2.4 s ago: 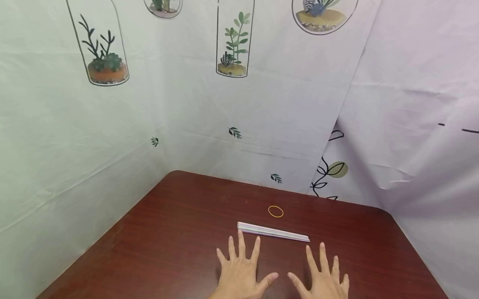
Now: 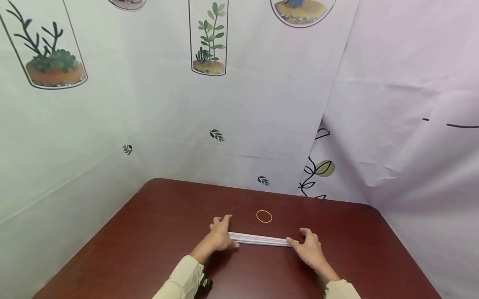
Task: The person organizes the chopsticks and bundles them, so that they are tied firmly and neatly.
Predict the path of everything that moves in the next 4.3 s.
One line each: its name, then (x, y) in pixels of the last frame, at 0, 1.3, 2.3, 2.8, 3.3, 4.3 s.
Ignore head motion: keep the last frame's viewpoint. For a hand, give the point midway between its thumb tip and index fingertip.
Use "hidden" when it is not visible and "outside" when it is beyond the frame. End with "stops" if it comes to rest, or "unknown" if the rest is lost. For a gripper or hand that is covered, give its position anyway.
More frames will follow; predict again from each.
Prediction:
bundle of pastel chopsticks: (260, 240) (264, 242) (265, 238) (273, 228) (272, 230) (272, 225)
left hand: (232, 233) (229, 244) (230, 237) (245, 231) (245, 232) (245, 226)
right hand: (292, 238) (289, 249) (289, 247) (297, 238) (295, 242) (285, 227)

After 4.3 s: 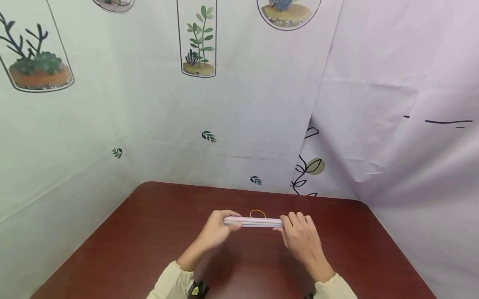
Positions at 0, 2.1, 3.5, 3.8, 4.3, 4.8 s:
bundle of pastel chopsticks: (265, 223) (243, 207) (241, 206) (242, 207) stops
yellow rubber band: (257, 214) (257, 214) (291, 206) (279, 205) (269, 206) (264, 209)
left hand: (238, 225) (222, 209) (218, 209) (219, 209) stops
right hand: (277, 225) (285, 198) (285, 205) (271, 204) (262, 207) (257, 211)

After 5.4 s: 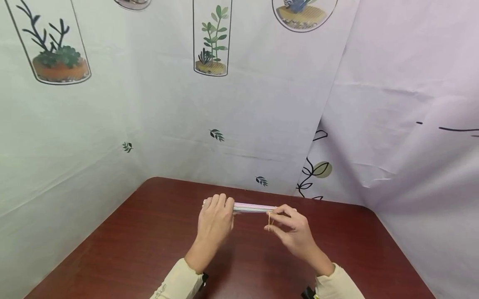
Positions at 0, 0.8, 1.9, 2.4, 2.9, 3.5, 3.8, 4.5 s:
yellow rubber band: (269, 220) (287, 212) (286, 210) (282, 213) (272, 218) (287, 212) (287, 208) (281, 210)
right hand: (263, 224) (285, 208) (276, 209) (274, 215) (265, 230) (293, 209) (294, 207) (284, 215)

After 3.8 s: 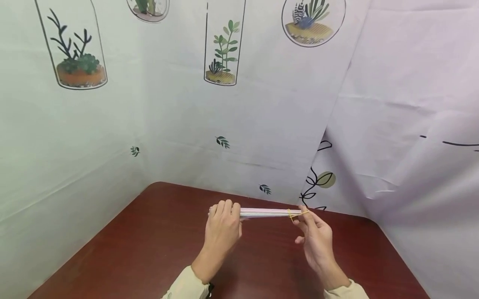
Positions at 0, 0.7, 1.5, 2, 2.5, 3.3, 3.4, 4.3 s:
bundle of pastel chopsticks: (257, 213) (259, 215) (263, 219) (266, 221) (270, 223) (268, 220) (271, 222) (282, 219)
yellow rubber band: (293, 215) (287, 217) (282, 221) (276, 221) (279, 224) (278, 222) (279, 223) (289, 219)
left hand: (232, 216) (235, 216) (236, 218) (243, 221) (249, 224) (243, 217) (245, 220) (251, 219)
right hand: (300, 214) (290, 221) (277, 222) (275, 223) (269, 225) (288, 227) (290, 230) (301, 226)

